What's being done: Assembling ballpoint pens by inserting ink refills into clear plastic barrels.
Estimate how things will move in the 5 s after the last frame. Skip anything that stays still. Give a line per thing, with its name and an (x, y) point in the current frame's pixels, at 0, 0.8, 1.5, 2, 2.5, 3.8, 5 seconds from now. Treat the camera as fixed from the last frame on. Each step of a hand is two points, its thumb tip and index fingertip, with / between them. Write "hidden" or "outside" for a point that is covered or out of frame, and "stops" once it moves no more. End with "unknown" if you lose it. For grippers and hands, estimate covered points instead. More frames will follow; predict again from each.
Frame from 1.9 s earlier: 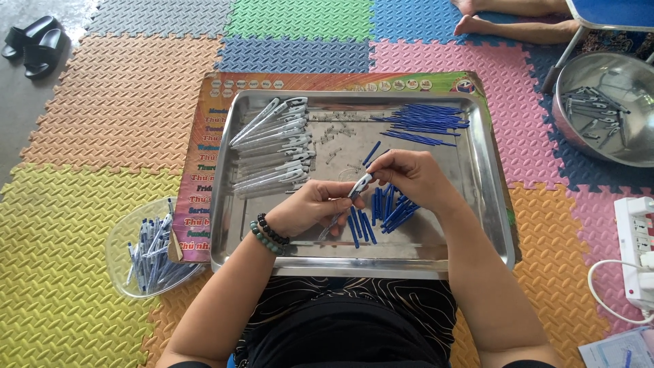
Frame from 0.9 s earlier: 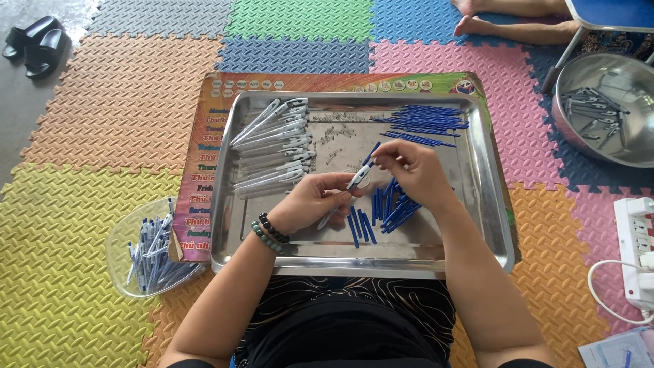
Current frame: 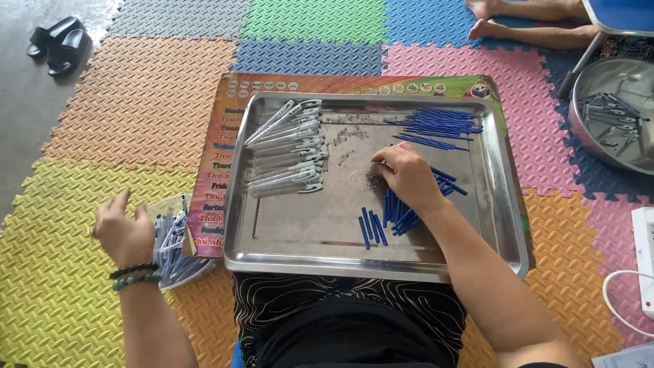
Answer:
clear pen barrel with white clip: hidden (316, 162) (368, 189) (365, 189) (362, 184) (357, 191) (355, 177)
thin blue ink refill: hidden hidden hidden (428, 138) (425, 141) (400, 149) hidden
left hand: (140, 209)/(125, 190) (317, 163)/(321, 150) (367, 188)/(376, 173) (366, 188)/(375, 171) (365, 177)/(369, 160) (365, 185)/(372, 167) (354, 167)/(348, 128)
right hand: (380, 168)/(376, 160) (399, 144)/(398, 134) (394, 147)/(393, 142) (385, 152)/(382, 154) (437, 147)/(439, 141) (406, 144)/(392, 142) (405, 155)/(400, 155)

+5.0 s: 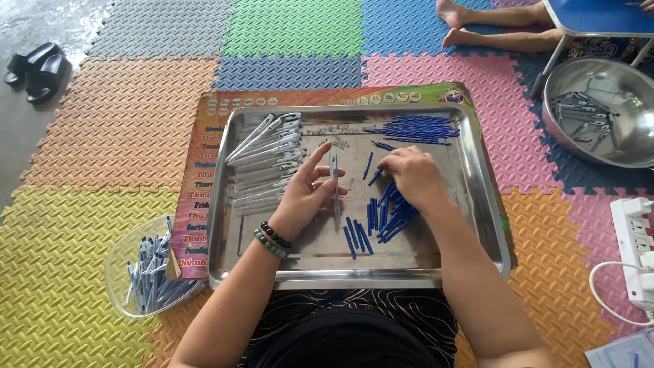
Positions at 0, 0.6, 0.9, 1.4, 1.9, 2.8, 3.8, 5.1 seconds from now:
clear pen barrel with white clip: (336, 190) (342, 197) (339, 195) (338, 190) (339, 187) (341, 184) (341, 186) (138, 237)
short blue pen plunger: (376, 176) (371, 157) (372, 161) (373, 167) (374, 165) (370, 163) hidden hidden
left hand: (334, 180)/(327, 143) (344, 192)/(347, 162) (344, 194)/(349, 169) (341, 193)/(350, 174) (341, 189)/(349, 174) (342, 186)/(349, 171) (341, 192)/(352, 173) (139, 248)/(132, 234)
right hand: (385, 165)/(380, 165) (385, 150)/(381, 149) (383, 151)/(380, 154) (376, 159)/(377, 164) (378, 151)/(378, 169) (378, 158)/(368, 153) (369, 160)/(367, 167) (392, 152)/(394, 127)

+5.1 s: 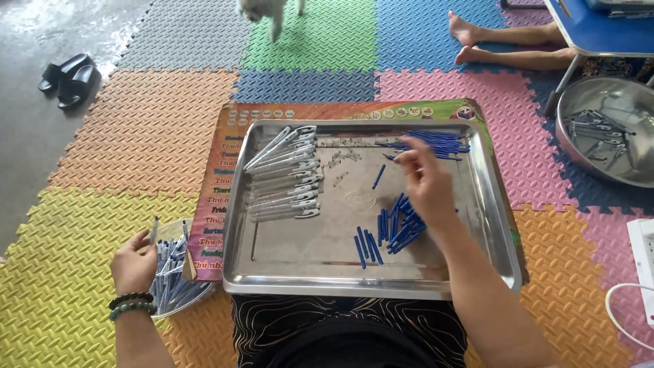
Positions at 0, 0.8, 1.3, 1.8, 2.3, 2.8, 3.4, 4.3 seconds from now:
clear pen barrel with white clip: hidden (291, 187) (302, 179) (350, 214) (351, 212) (356, 210) (357, 209) (348, 203)
left hand: (152, 247)/(146, 233) (299, 192)/(299, 188) (316, 182)/(324, 156) (357, 203)/(364, 178) (359, 203)/(365, 179) (358, 198)/(363, 177) (361, 198)/(370, 183) (357, 194)/(363, 173)
right hand: (401, 162)/(404, 137) (364, 197)/(355, 191) (369, 187)/(361, 176) (372, 187)/(370, 180) (375, 187)/(370, 180) (385, 166)/(383, 161) (381, 170)/(381, 164) (398, 156)/(394, 152)

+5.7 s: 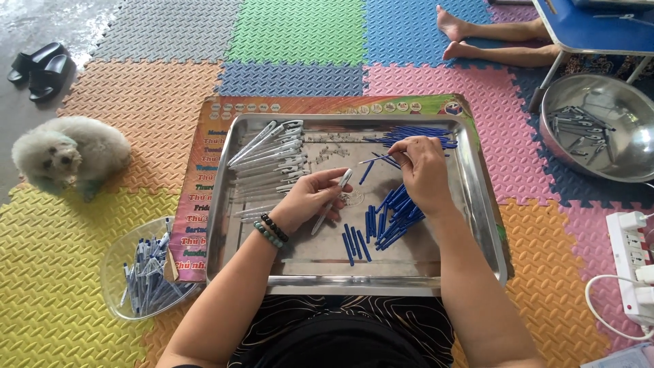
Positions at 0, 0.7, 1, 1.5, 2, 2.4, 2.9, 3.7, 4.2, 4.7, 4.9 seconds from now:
clear pen barrel with white clip: (331, 201) (334, 211) (335, 205) (332, 208) (333, 208) (334, 212) (335, 212) (336, 209) (335, 210) (335, 201) (310, 177)
thin blue ink refill: (384, 156) (370, 169) hidden hidden hidden hidden hidden hidden hidden hidden hidden
left hand: (339, 188)/(346, 170) (344, 201)/(353, 182) (339, 194)/(347, 169) (335, 195)/(343, 175) (339, 198)/(348, 174) (340, 205)/(351, 186) (340, 204)/(352, 187) (342, 200)/(351, 181) (339, 199)/(350, 183) (340, 194)/(349, 180) (313, 168)/(317, 148)
right hand: (396, 150)/(389, 151) (369, 166)/(364, 166) (362, 170)/(350, 164) (364, 172)/(365, 167) (360, 171)/(357, 168) (357, 177)/(354, 175) (368, 165)/(370, 156) (361, 173)/(357, 171) (357, 174)/(354, 178) (361, 168)/(357, 166) (360, 174)/(358, 167)

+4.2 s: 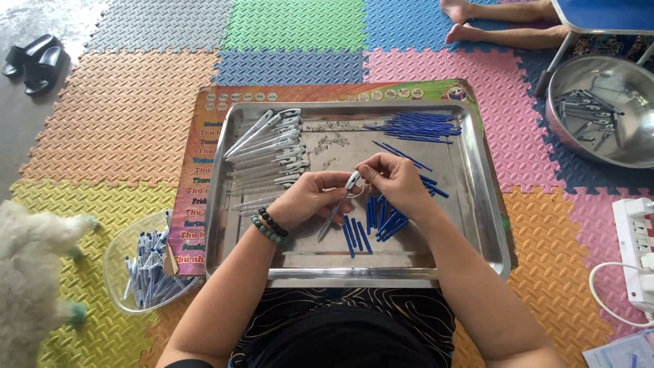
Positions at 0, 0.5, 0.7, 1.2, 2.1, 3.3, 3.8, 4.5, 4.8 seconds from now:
clear pen barrel with white clip: (339, 205) (339, 197) (313, 172) (138, 226) hidden hidden hidden hidden hidden
clear pen barrel with white clip: hidden hidden hidden hidden (269, 195) (353, 204) (348, 200) (335, 193) (339, 198)
left hand: (343, 194)/(354, 177) (344, 190)/(353, 174) (316, 163)/(320, 142) (140, 236)/(136, 219) (265, 203)/(274, 194) (354, 210)/(358, 166) (349, 204)/(353, 171) (339, 194)/(341, 171) (341, 197)/(345, 172)
right hand: (361, 168)/(359, 172) (366, 162)/(361, 161) (364, 168)/(363, 161) (354, 185)/(351, 177) (348, 184)/(349, 180) (369, 156)/(370, 154) (363, 163)/(361, 164) (406, 158)/(409, 156) (391, 143)/(387, 144)

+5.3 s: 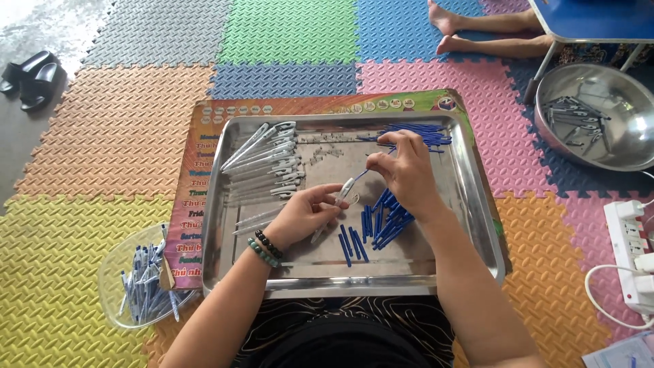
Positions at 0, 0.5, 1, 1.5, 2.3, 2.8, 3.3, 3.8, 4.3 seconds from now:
short blue pen plunger: hidden hidden hidden hidden (355, 208) (361, 170) (362, 179) (361, 184) hidden
left hand: (335, 212)/(342, 187) (339, 209)/(346, 191) (334, 198)/(331, 171) (329, 197)/(327, 172) (335, 205)/(335, 183) (337, 208)/(341, 184) (336, 208)/(343, 189) stops
right hand: (368, 162)/(365, 160) (360, 176)/(348, 172) (394, 163)/(392, 158) (377, 186)/(375, 183) (356, 210)/(360, 203) (368, 169)/(367, 167) (367, 174)/(363, 172) (363, 177)/(361, 182) (361, 176)/(362, 187)

